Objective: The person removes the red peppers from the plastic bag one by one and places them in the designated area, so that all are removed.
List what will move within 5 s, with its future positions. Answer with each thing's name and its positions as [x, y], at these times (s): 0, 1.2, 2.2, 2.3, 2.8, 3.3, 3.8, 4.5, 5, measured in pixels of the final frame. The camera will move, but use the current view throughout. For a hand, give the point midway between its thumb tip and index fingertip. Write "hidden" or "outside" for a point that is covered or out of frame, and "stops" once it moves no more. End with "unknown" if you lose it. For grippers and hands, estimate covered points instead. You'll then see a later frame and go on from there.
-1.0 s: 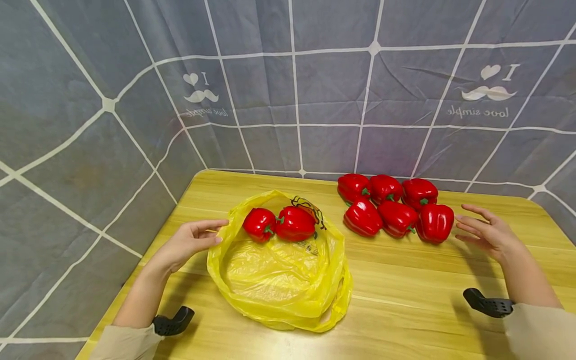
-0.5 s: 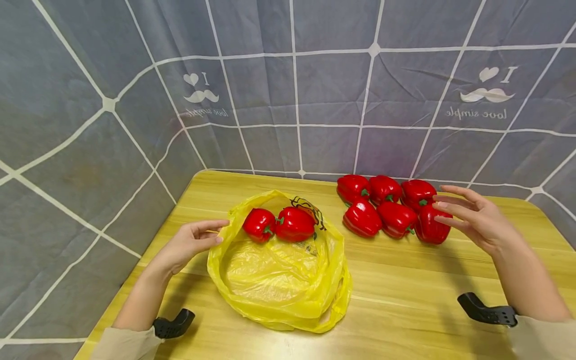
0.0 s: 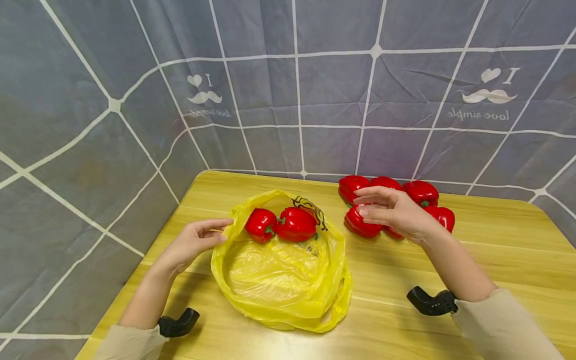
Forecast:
red bell pepper: [297, 224] [297, 224] [296, 226] [296, 229] [295, 232] [292, 234] [291, 237] [301, 238] [324, 236]
right hand: [354, 205] [289, 202] [289, 221] [289, 223] [287, 230] [286, 236] [285, 238] [298, 235] [323, 233]

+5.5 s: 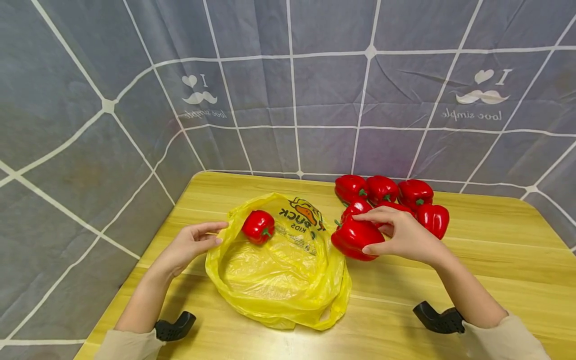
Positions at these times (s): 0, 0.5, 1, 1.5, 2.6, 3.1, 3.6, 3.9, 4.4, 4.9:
red bell pepper: [357, 238] [380, 250] [375, 253] [372, 252] stops
right hand: [356, 234] [378, 248] [374, 251] [369, 252] [372, 249] [358, 230] [316, 219] [289, 219] [267, 220] [258, 224]

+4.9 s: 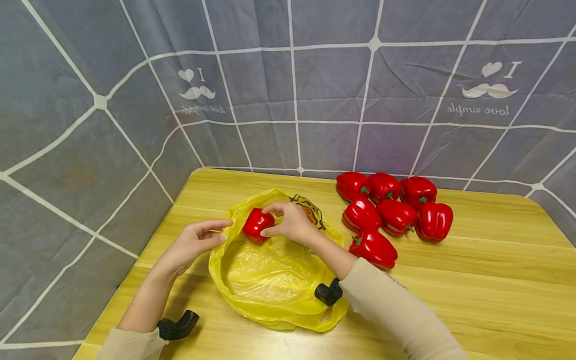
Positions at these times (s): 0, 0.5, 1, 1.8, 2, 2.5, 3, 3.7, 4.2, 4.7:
red bell pepper: [258, 225] [258, 225] [258, 225] [258, 226] [259, 228] [260, 230] [263, 233] [274, 227] [279, 229] [292, 225]
right hand: [258, 223] [251, 223] [249, 223] [251, 226] [252, 228] [255, 231] [259, 234] [273, 226] [280, 228] [295, 224]

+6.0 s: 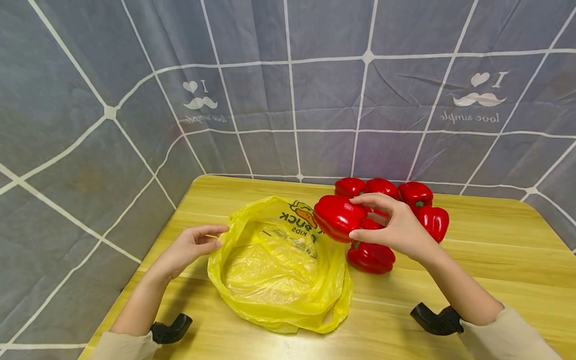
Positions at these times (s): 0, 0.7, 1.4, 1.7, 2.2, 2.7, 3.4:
red bell pepper: [340, 218] [375, 220] [401, 227] [411, 232] [418, 252] [416, 257] [413, 256]
right hand: [349, 216] [384, 220] [412, 229] [421, 236] [427, 255] [422, 261] [420, 258]

